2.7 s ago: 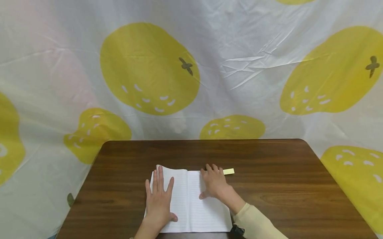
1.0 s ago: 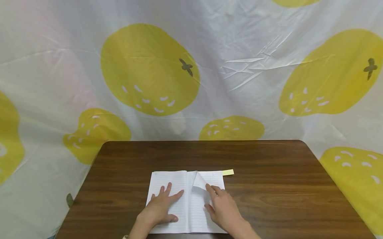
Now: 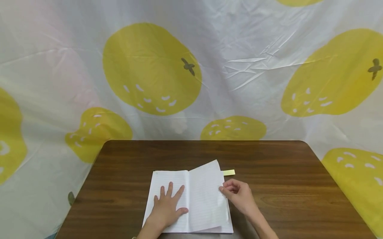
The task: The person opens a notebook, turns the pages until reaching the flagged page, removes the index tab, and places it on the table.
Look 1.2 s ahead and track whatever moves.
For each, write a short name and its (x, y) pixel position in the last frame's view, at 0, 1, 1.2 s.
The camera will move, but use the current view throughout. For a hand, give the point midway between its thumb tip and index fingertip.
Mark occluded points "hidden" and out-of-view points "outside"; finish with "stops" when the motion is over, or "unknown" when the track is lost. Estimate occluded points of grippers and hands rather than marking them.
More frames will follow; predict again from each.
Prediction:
left hand: (188, 193) (186, 184) (186, 182)
right hand: (221, 184) (211, 191) (206, 191)

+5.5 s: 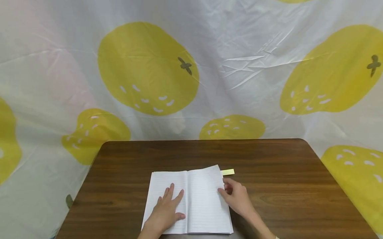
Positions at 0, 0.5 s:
left hand: (187, 199) (187, 189)

